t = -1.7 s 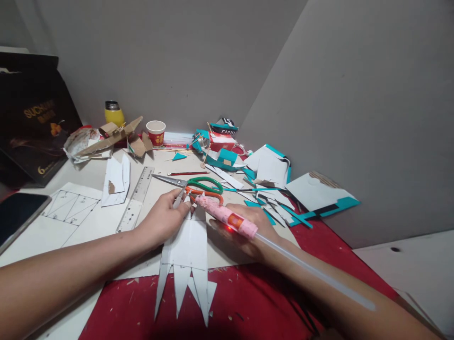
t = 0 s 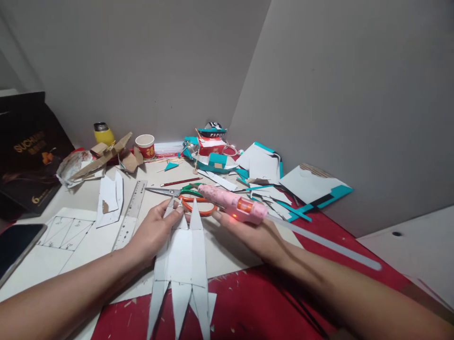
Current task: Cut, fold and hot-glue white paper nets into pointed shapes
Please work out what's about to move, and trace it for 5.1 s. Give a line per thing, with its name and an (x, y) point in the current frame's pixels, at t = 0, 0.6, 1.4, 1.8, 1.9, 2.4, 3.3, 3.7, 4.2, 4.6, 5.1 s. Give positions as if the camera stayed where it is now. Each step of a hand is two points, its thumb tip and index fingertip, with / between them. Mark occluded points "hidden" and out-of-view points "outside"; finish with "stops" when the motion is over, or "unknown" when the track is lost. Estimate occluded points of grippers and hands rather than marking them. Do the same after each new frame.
white paper net with pointed flaps: (182, 261) (186, 271) (186, 277) (187, 278) (187, 279) (183, 253) (184, 256) stops
pink hot glue gun: (236, 204) (228, 208) (219, 209) (221, 209) (221, 209) (230, 204) (216, 220) stops
left hand: (189, 207)/(189, 214) (196, 217)/(199, 225) (200, 222)/(211, 223) (202, 224)/(212, 221) (202, 224)/(213, 223) (187, 207)/(193, 205) (188, 210)/(194, 214) stops
right hand: (212, 213)/(198, 191) (204, 215)/(196, 194) (198, 220)/(188, 196) (198, 220)/(188, 195) (198, 220)/(188, 195) (210, 217)/(197, 193) (204, 226)/(194, 214) (204, 226)/(197, 218) (204, 228)/(205, 228) (205, 229)/(210, 232) (205, 228)/(207, 229)

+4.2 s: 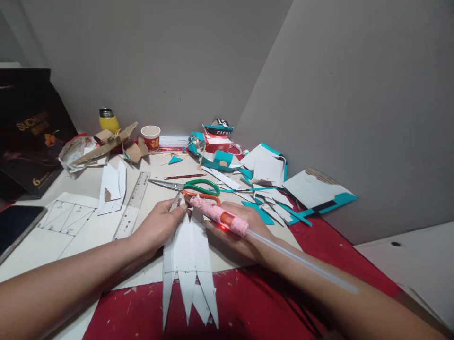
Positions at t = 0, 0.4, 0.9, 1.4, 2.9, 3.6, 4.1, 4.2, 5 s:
white paper net with pointed flaps: (187, 249) (187, 249) (187, 249) (187, 250) (192, 260) (200, 267) (202, 273) stops
pink hot glue gun: (221, 216) (221, 218) (222, 217) (222, 219) (240, 195) (234, 198) (229, 201) (229, 201) (225, 203)
left hand: (193, 205)/(197, 208) (194, 205)/(198, 207) (193, 205)/(197, 208) (193, 205)/(197, 212) (201, 211)/(206, 217) (201, 211)/(196, 209) (200, 217)/(197, 213) (200, 217)/(196, 215) (201, 221)/(198, 219)
right hand: (208, 222)/(209, 223) (209, 224)/(214, 227) (209, 223)/(211, 224) (209, 224)/(212, 227) (218, 204)/(215, 207) (215, 208)/(205, 182) (211, 212)/(200, 194) (212, 213)/(201, 194) (211, 218)/(202, 201)

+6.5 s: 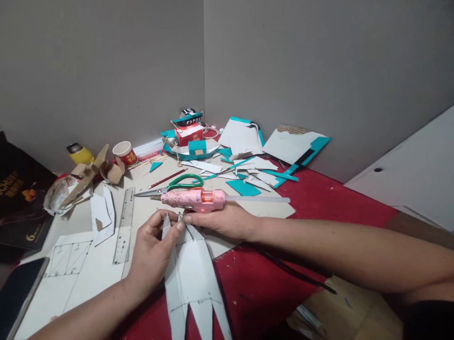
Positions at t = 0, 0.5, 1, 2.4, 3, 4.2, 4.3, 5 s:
white paper net with pointed flaps: (191, 273) (191, 274) (197, 273) (193, 284) (198, 286) (198, 281) (199, 281) (194, 283)
left hand: (183, 222)/(178, 224) (186, 223)/(179, 227) (185, 225)/(196, 218) (190, 233)/(197, 225) (190, 235)/(197, 225) (187, 236)/(198, 229) (186, 239)/(194, 233) (185, 243)/(198, 233)
right hand: (184, 218)/(166, 203) (186, 218)/(186, 221) (188, 216)/(173, 205) (190, 222)/(192, 228) (191, 223)/(179, 222) (191, 222)/(172, 209) (192, 223)/(169, 208) (185, 226)/(166, 215)

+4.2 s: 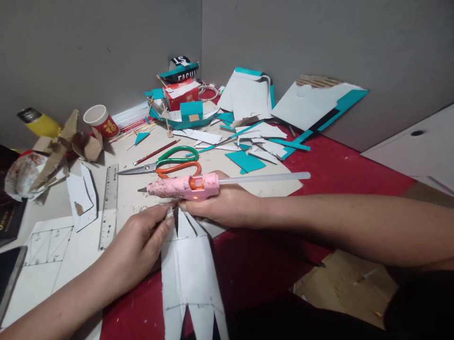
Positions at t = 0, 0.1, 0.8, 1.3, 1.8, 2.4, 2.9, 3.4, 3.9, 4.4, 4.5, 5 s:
white paper net with pointed flaps: (189, 272) (191, 272) (185, 276) (183, 281) (183, 280) (178, 282) (175, 266) (181, 268) (182, 277) (185, 275) stops
pink hot glue gun: (186, 187) (185, 188) (185, 196) (183, 198) (184, 196) (185, 194) (199, 193) (213, 191) (225, 186) stops
left hand: (177, 222)/(190, 212) (176, 225)/(185, 216) (175, 228)/(190, 216) (175, 225)/(181, 236) (182, 225)/(185, 241) (183, 221)/(183, 243) (167, 208)/(166, 229) (167, 213)/(172, 227) (174, 224)/(177, 236) (176, 222)/(177, 235) (176, 221)/(176, 236) (177, 221)/(180, 236)
right hand: (181, 206)/(156, 192) (182, 207)/(153, 191) (173, 213)/(149, 201) (173, 215)/(148, 203) (175, 218)/(147, 199) (172, 217)/(151, 196) unknown

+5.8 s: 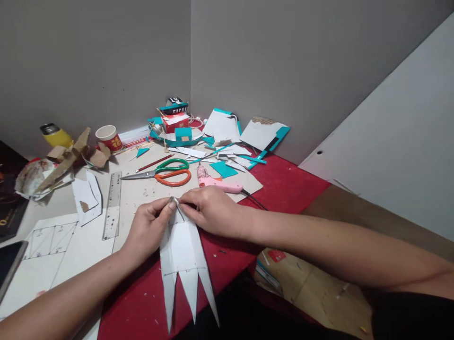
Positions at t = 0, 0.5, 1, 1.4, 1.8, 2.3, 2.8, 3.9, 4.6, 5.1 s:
white paper net with pointed flaps: (182, 246) (180, 246) (174, 244) (171, 248) (169, 249) (164, 230) stops
pink hot glue gun: (212, 181) (212, 181) (206, 184) (216, 180) (206, 183) (198, 196) (199, 198) (200, 200) (201, 202) (204, 204)
left hand: (177, 205)/(183, 212) (175, 203)/(177, 214) (172, 199)/(173, 213) (173, 199)/(171, 215) (169, 199)/(171, 216) (162, 191)/(164, 208) (163, 191)/(166, 207) (165, 193)/(170, 205) (165, 192)/(163, 206) (165, 194)/(163, 207)
right hand: (182, 206)/(182, 212) (181, 204)/(186, 210) (223, 192)/(216, 187) (227, 186)/(218, 178) (196, 195)/(186, 194) (188, 206)/(197, 205) (187, 207)/(198, 206) (187, 207)/(201, 206) stops

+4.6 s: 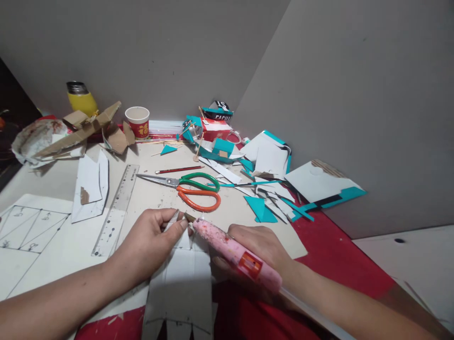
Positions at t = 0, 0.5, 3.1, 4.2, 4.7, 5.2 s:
white paper net with pointed flaps: (180, 285) (180, 285) (203, 293) (209, 317) (212, 322) (213, 325)
pink hot glue gun: (239, 255) (239, 257) (252, 196) (249, 219) stops
left hand: (192, 220)/(184, 238) (191, 222)/(182, 238) (186, 212)/(182, 215) (194, 231)/(189, 235) (196, 240)/(192, 244) (196, 241)/(191, 245)
right hand: (214, 251)/(232, 256) (214, 251)/(230, 256) (242, 207)/(238, 195) (209, 247)/(200, 249) (214, 259)/(207, 264) (215, 262)/(216, 275)

